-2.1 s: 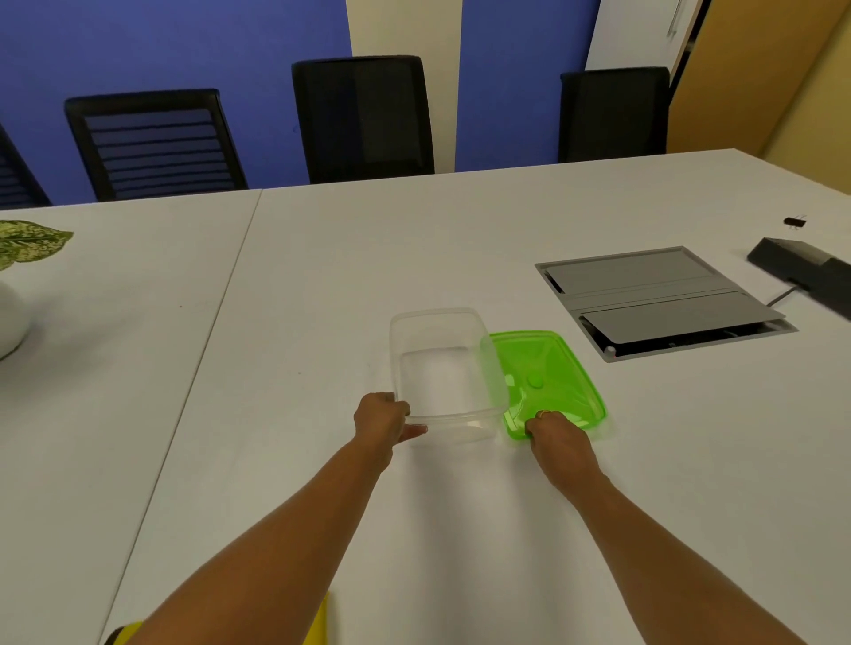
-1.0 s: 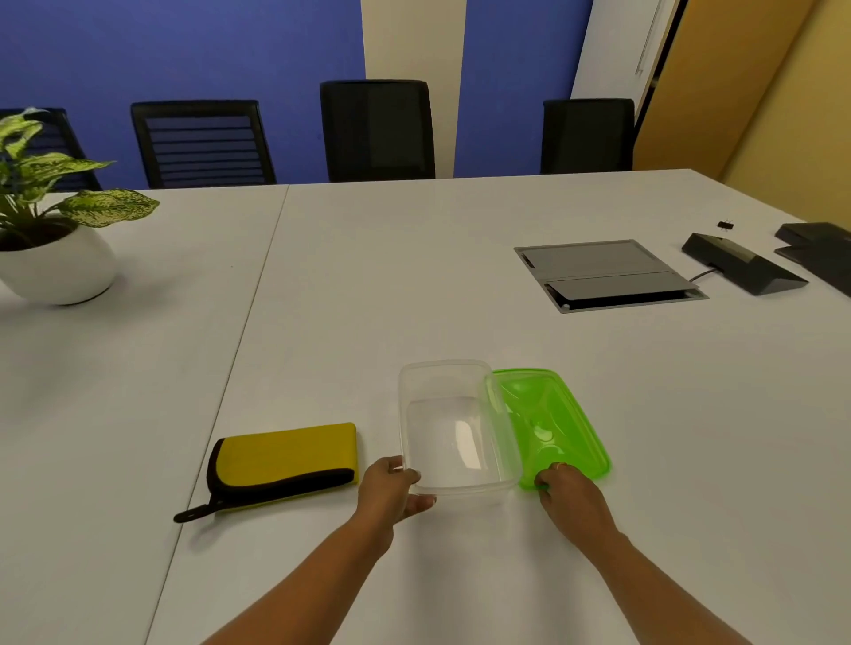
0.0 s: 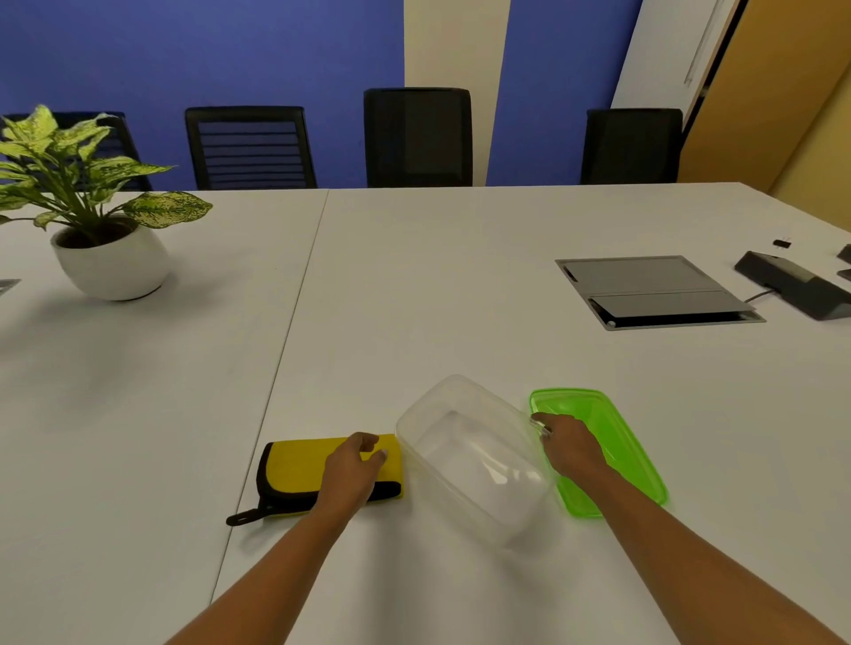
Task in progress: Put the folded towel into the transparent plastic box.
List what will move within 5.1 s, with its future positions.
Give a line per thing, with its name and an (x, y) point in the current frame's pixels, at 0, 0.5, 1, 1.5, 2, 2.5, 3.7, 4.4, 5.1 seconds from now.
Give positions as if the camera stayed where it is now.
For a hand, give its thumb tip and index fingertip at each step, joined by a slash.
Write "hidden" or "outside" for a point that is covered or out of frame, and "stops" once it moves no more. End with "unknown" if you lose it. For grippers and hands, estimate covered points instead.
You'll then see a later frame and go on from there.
transparent plastic box: (476, 459) (477, 445) (482, 425) (499, 418) (487, 430) stops
folded yellow towel with black trim: (326, 471) (326, 471) (326, 471) (326, 471) (326, 471) (337, 470) (327, 474) (451, 401) (503, 422)
left hand: (382, 447)/(375, 438) (399, 424)/(393, 412) (415, 431)/(405, 416) (440, 458)/(425, 432) (428, 442)/(421, 432) (306, 457)/(306, 459) (274, 478)/(250, 480) (393, 396)/(378, 398) (463, 428)/(444, 409)
right hand: (544, 433)/(534, 413) (540, 482)/(570, 461) (557, 431)/(559, 416) (571, 413)/(566, 399) (567, 412)/(577, 399) (384, 448)/(384, 427) (363, 459)/(382, 456) (498, 382)/(501, 389) (546, 411)/(557, 424)

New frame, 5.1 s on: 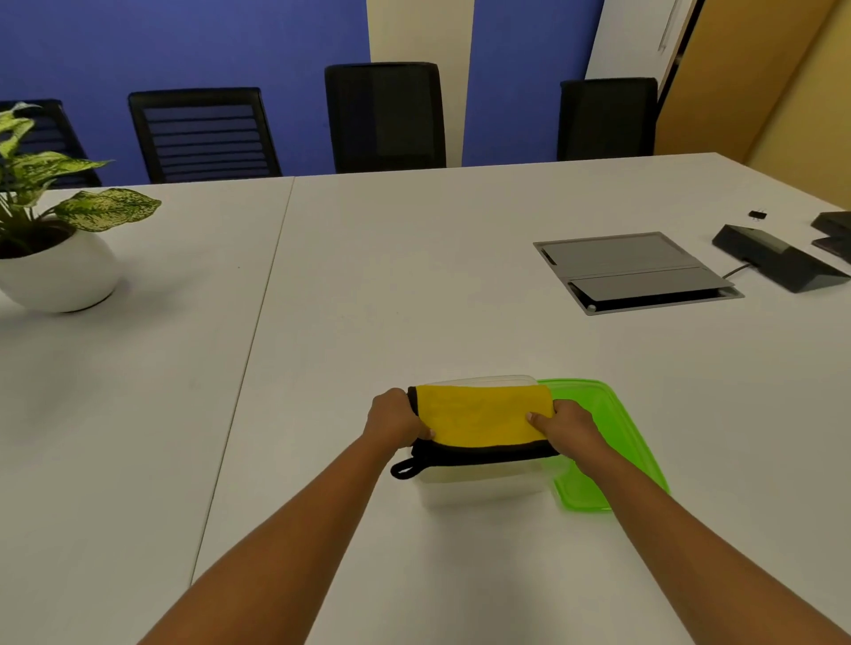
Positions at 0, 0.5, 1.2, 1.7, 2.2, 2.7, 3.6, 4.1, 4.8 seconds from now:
folded yellow towel with black trim: (483, 423) (440, 438) (445, 456) (445, 458) (445, 460) (442, 452) (438, 455) (422, 452) (420, 460)
left hand: (439, 437)/(418, 417) (383, 449)/(367, 414) (386, 451)/(400, 435) (386, 455)/(401, 435) (394, 466)/(401, 447) (438, 474)/(432, 431) (439, 474)/(427, 433) (418, 465)/(409, 426) (398, 441)/(388, 448)
right hand: (526, 411)/(538, 423) (489, 436)/(504, 436) (504, 440)/(500, 391) (493, 466)/(487, 419) (484, 453)/(484, 424) (444, 474)/(438, 434) (461, 484)/(443, 442) (446, 477)/(428, 440) (508, 413)/(505, 408)

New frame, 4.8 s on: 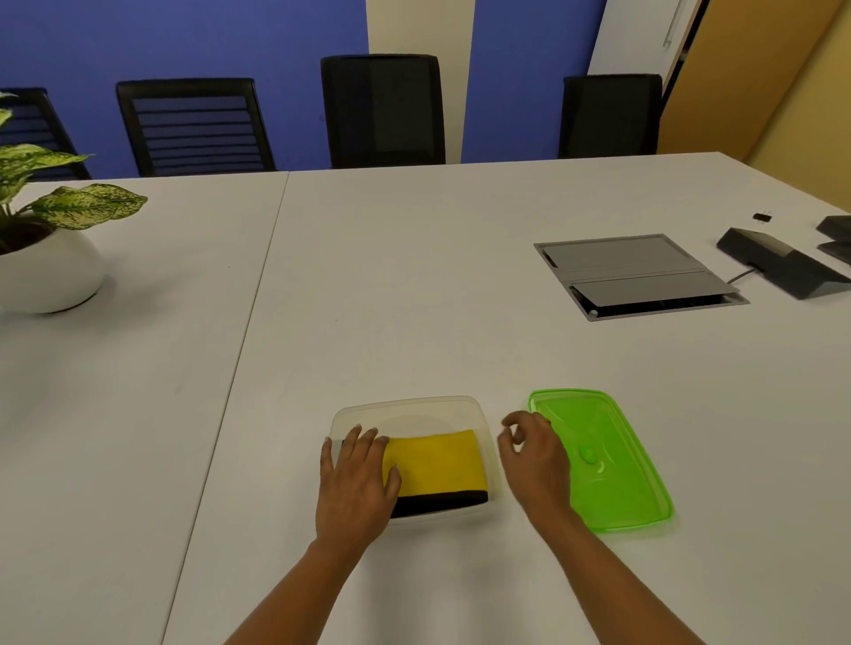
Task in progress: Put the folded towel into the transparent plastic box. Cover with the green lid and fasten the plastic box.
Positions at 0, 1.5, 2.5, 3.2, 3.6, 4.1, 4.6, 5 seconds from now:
transparent plastic box: (415, 459) (415, 459) (415, 459) (415, 459) (415, 459) (415, 459) (415, 459) (409, 494)
green plastic lid: (600, 457) (447, 370) (414, 458) (404, 442) (419, 461) (413, 449) (414, 452) (416, 454)
left hand: (392, 459)/(382, 464) (377, 393)/(346, 351) (333, 442)/(334, 428) (326, 413)/(323, 407) (333, 433)/(333, 429) (331, 420)/(326, 422) (333, 429)/(327, 427) (336, 431)/(331, 427)
right hand: (508, 429)/(505, 424) (482, 357)/(469, 333) (484, 443)/(496, 427) (476, 423)/(484, 433) (490, 434)/(498, 443) (480, 423)/(489, 434) stops

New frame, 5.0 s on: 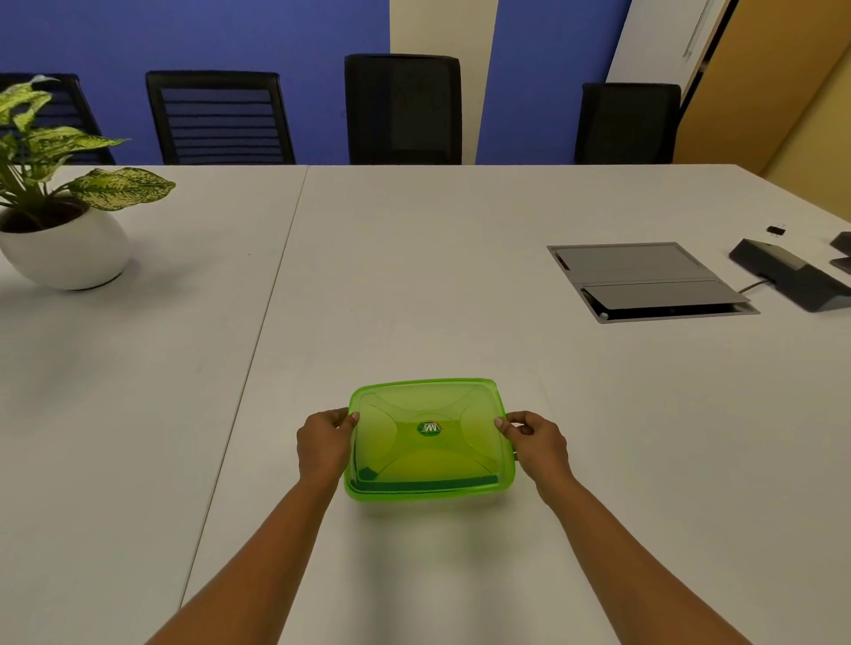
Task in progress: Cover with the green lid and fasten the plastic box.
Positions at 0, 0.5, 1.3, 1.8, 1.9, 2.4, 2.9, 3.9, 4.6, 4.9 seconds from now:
transparent plastic box: (429, 465) (429, 461) (435, 446) (433, 447) (432, 448) (434, 450) (434, 449) (428, 431) (419, 416) (420, 416)
green plastic lid: (429, 438) (429, 435) (435, 431) (434, 433) (433, 434) (435, 435) (435, 435) (428, 415) (420, 401) (421, 402)
folded yellow towel with black trim: (427, 460) (427, 460) (433, 447) (431, 448) (430, 448) (431, 450) (432, 450) (425, 428) (417, 415) (418, 415)
left hand: (353, 412)/(347, 409) (354, 407)/(346, 408) (355, 404)/(348, 408) (358, 391)/(352, 393) (360, 394)/(355, 393) (364, 397)/(367, 387) (363, 397)/(366, 387) (352, 378)/(344, 389) (346, 389)/(348, 423) (342, 391)/(345, 421)
right hand: (494, 417)/(500, 421) (502, 410)/(504, 404) (492, 374)/(492, 404) (489, 374)/(493, 406) (489, 374)/(493, 407) (492, 375)/(490, 398) (483, 366)/(481, 403) (487, 402)/(504, 440) (478, 395)/(484, 434) (478, 395)/(484, 433)

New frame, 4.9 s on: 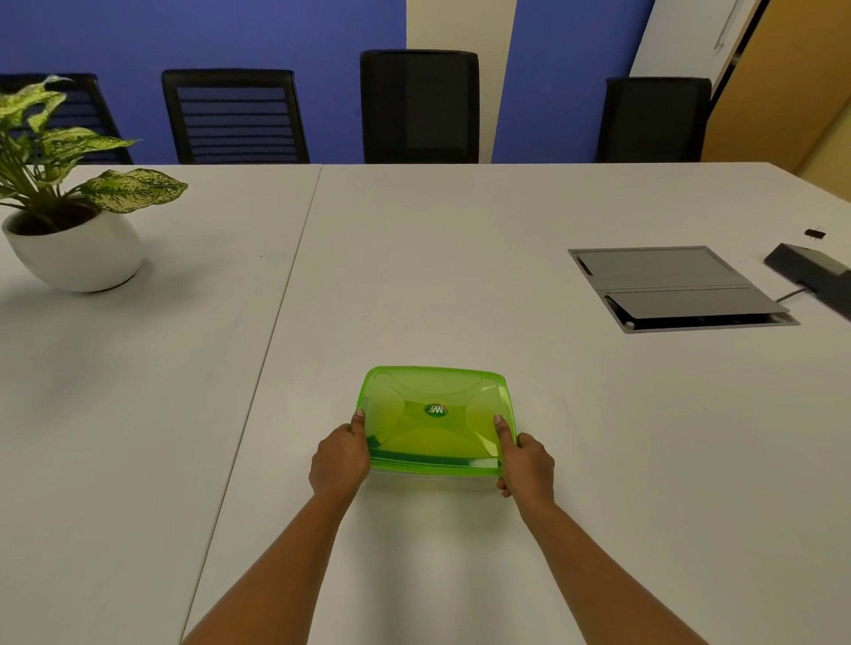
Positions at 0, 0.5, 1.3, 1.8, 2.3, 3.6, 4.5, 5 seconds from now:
transparent plastic box: (436, 440) (435, 441) (455, 478) (400, 527) (404, 532) (443, 492) (438, 424) (436, 414)
green plastic lid: (436, 419) (436, 420) (456, 466) (401, 514) (406, 522) (443, 479) (438, 402) (437, 393)
folded yellow towel with black trim: (433, 436) (433, 437) (446, 484) (409, 533) (413, 542) (451, 496) (426, 418) (434, 408)
left hand: (354, 407)/(356, 437) (354, 406)/(357, 438) (376, 418)/(376, 412) (379, 404)/(369, 432) (400, 411)/(397, 445) (362, 407)/(365, 434) (366, 436)/(387, 453) (407, 400)/(378, 378)
right hand: (498, 414)/(503, 454) (499, 414)/(507, 456) (427, 412)/(430, 394) (409, 404)/(418, 427) (412, 408)/(422, 437) (450, 411)/(456, 408) (446, 420)/(428, 398) (449, 412)/(456, 411)

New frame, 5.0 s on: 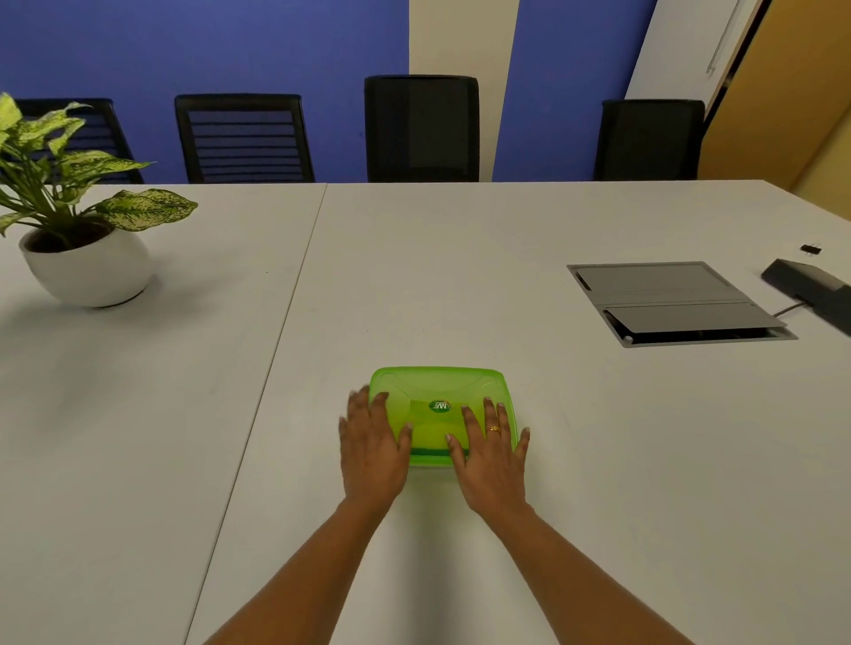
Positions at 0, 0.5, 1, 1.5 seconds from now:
left hand: (408, 413)/(380, 391) (431, 428)/(398, 386) stops
right hand: (450, 424)/(457, 424) (455, 425)/(462, 386) (447, 411)/(467, 400) (455, 423)/(469, 385)

